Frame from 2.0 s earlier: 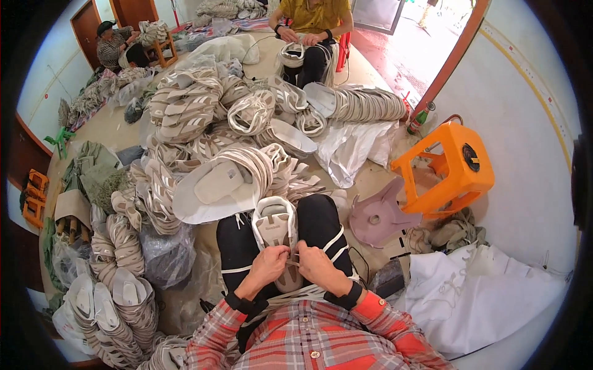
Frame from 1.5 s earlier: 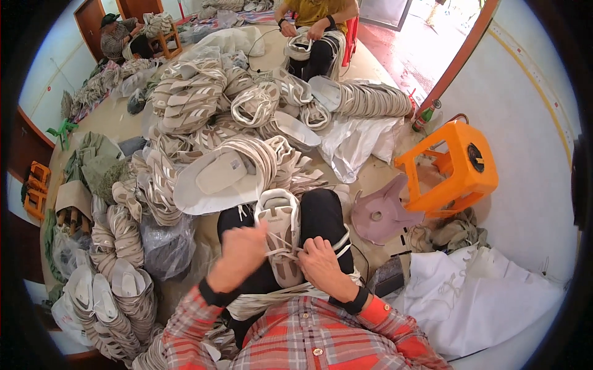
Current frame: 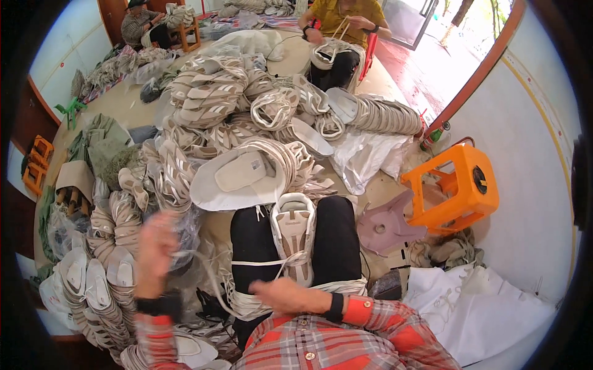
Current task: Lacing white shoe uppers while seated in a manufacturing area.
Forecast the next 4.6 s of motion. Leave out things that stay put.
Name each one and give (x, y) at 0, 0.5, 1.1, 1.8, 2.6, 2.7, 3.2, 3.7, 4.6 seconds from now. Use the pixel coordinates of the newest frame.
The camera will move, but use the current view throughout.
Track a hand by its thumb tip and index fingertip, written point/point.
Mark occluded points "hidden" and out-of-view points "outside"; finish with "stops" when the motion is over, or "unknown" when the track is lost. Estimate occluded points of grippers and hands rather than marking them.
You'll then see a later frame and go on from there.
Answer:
white shoelace: (264, 264) (285, 265) (283, 263) (291, 243) (327, 239) (328, 238) (338, 247) (302, 250) (301, 248)
left hand: (161, 225)/(169, 217) (272, 258)/(272, 255) (275, 254)/(273, 252) (255, 284)/(259, 293) (285, 276)/(286, 269) (284, 276)/(285, 268) (274, 266)/(281, 261) (293, 251)/(296, 245) (285, 239)/(282, 236)
right hand: (260, 298)/(258, 288) (296, 264)/(294, 250) (288, 265)/(282, 249) (338, 218)/(340, 211) (513, 180)/(510, 168) (508, 175)/(504, 156) (563, 191)/(559, 187) (319, 248)/(318, 244) (319, 251)/(318, 246)

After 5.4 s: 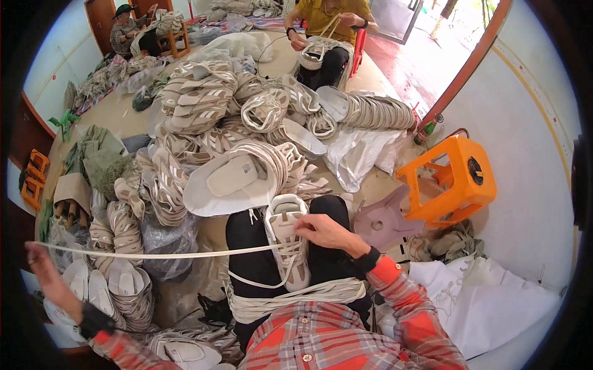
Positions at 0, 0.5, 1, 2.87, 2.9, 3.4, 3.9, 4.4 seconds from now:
white shoelace: (259, 249) (303, 242) (308, 244) (291, 250) (291, 250) (286, 256) (285, 249) (283, 246)
left hand: (47, 258)/(43, 242) (268, 221)/(270, 206) (286, 226)/(289, 220) (286, 223)/(292, 217) (287, 223)/(292, 217) (286, 222)/(291, 216) (284, 250)/(278, 246) (253, 255)/(256, 251)
right hand: (298, 239)/(296, 237) (507, 70)/(483, 40) (379, 214)/(373, 207) (301, 245)/(298, 238) (300, 245)/(297, 239) (283, 245)/(283, 238) (292, 292)/(283, 286) (306, 255)/(304, 253)

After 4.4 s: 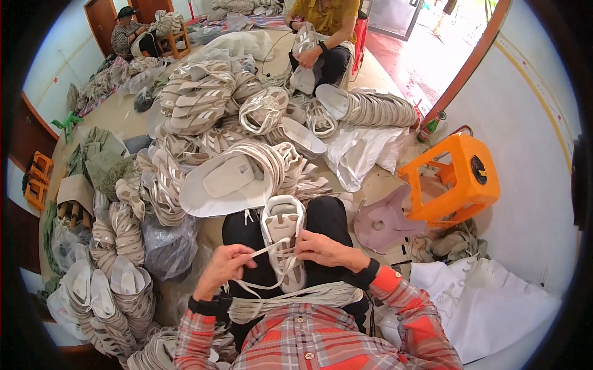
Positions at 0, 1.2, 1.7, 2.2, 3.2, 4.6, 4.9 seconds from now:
white shoelace: (277, 248) (277, 258) (238, 265) (275, 258) (283, 260) (307, 239) (298, 246)
left hand: (248, 257)/(251, 253) (160, 238)/(157, 231) (103, 282)/(104, 278) (248, 251)/(250, 248) (270, 248)/(265, 252) (295, 258)/(298, 250) (290, 239)/(290, 232)
right hand: (300, 257)/(298, 255) (261, 324)/(250, 314) (268, 261)/(273, 254) (271, 312)/(265, 308) (277, 241)/(277, 239) (312, 236)/(309, 231) (306, 236)/(309, 238)

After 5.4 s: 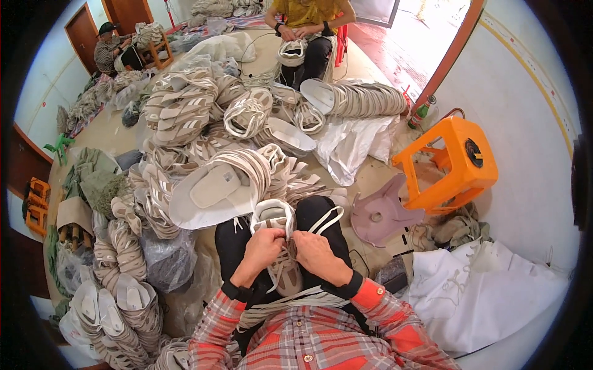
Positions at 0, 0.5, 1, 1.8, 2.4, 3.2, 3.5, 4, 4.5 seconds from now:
white shoelace: (285, 253) (274, 240) (274, 247) (263, 242) (235, 270) (269, 260) (271, 259) (265, 245) (273, 239)
left hand: (282, 239)/(286, 235) (239, 231)/(236, 232) (241, 244)/(245, 246) (148, 252)/(152, 253) (106, 253)/(109, 245) (255, 242)/(253, 243) (255, 240)/(254, 242) (208, 256)/(211, 251) (246, 249)/(246, 233)
right hand: (298, 243)/(298, 237) (288, 253)/(289, 245) (293, 262)/(300, 263) (306, 268)/(306, 259) (256, 276)/(252, 269) (270, 245)/(265, 239) (268, 243)/(262, 237) (280, 204)/(280, 208) (340, 181)/(337, 184)

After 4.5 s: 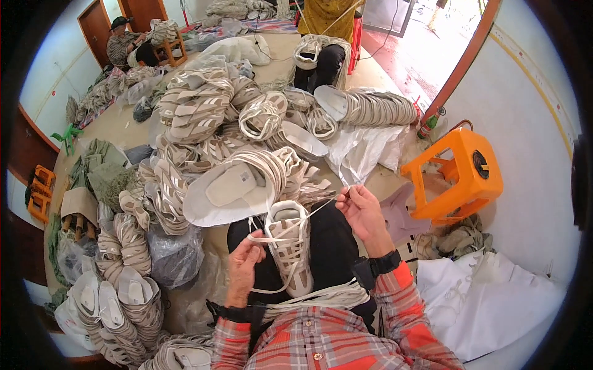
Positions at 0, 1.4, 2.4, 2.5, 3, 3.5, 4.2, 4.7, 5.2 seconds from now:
white shoelace: (287, 240) (256, 269) (258, 264) (246, 272) (263, 304) (285, 246) (287, 251) stops
left hand: (260, 248)/(260, 233) (193, 278)/(195, 275) (129, 260)/(128, 259) (105, 272)/(105, 271) (95, 315)/(95, 316) (237, 265)/(241, 266) (279, 265)/(275, 271) (280, 270)/(277, 272) (286, 267)/(279, 270)
right hand: (355, 187)/(352, 189) (268, 270)/(264, 264) (282, 263)/(281, 257) (263, 272)/(268, 271) (293, 301)/(296, 297) (276, 282)/(274, 276) (291, 280)/(284, 263) (287, 264)/(288, 263) (317, 216)/(312, 220)

